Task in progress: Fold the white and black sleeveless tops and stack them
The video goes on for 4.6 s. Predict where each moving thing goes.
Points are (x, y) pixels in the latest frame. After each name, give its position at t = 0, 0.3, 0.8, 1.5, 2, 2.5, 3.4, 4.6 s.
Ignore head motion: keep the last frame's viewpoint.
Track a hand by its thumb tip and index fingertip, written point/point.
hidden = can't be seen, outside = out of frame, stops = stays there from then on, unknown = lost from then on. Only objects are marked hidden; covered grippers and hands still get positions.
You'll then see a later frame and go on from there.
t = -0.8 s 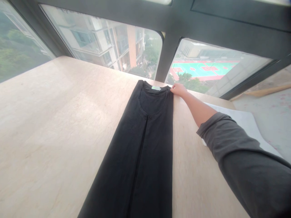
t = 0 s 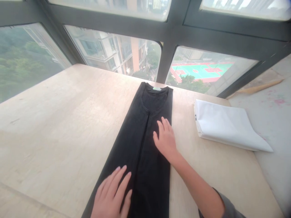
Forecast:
black sleeveless top: (142, 145) (142, 145) (142, 145) (142, 145) (142, 145) (142, 145) (142, 145) (160, 173)
right hand: (157, 130)/(158, 120) (159, 136)/(157, 127) (173, 179)/(169, 164) outside outside outside outside outside

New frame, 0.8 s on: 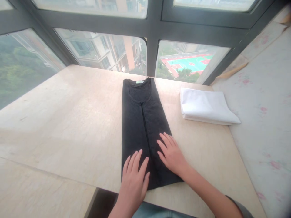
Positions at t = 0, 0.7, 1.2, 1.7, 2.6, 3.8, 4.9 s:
black sleeveless top: (145, 130) (145, 130) (145, 130) (145, 130) (145, 130) (151, 151) (150, 138)
left hand: (145, 172)/(149, 159) (148, 189)/(154, 177) (146, 192)/(152, 178) (139, 204)/(148, 189) (128, 204)/(141, 194) unknown
right hand: (160, 151)/(157, 141) (168, 186)/(157, 177) (166, 191)/(158, 180) (167, 208)/(160, 185) (183, 209)/(170, 195) (217, 195)/(211, 179) (169, 135)/(165, 127)

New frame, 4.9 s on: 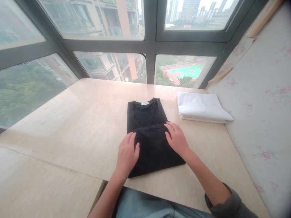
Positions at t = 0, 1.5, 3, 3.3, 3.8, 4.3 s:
black sleeveless top: (151, 138) (156, 153) (154, 150) (154, 150) (155, 150) (154, 133)
left hand: (138, 143)/(136, 133) (155, 156)/(154, 142) (144, 196)/(145, 186) (133, 192)/(144, 186) (130, 186)/(136, 182) (131, 121)/(130, 115)
right hand: (167, 132)/(163, 125) (165, 150)/(162, 141) (188, 181)/(179, 176) (190, 192)/(179, 187) (195, 186)/(186, 183) (180, 116)/(180, 111)

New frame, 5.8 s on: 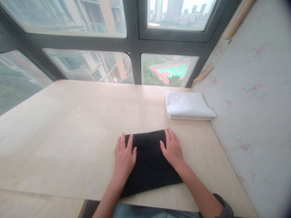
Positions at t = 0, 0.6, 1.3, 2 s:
black sleeveless top: (148, 162) (146, 164) (185, 104) (183, 102)
left hand: (135, 148)/(131, 137) (128, 158)/(124, 159) (166, 99)/(164, 89) (172, 104)/(172, 95)
right hand: (163, 141)/(165, 131) (171, 151)/(171, 149) (222, 95)/(215, 89) (198, 100)/(199, 95)

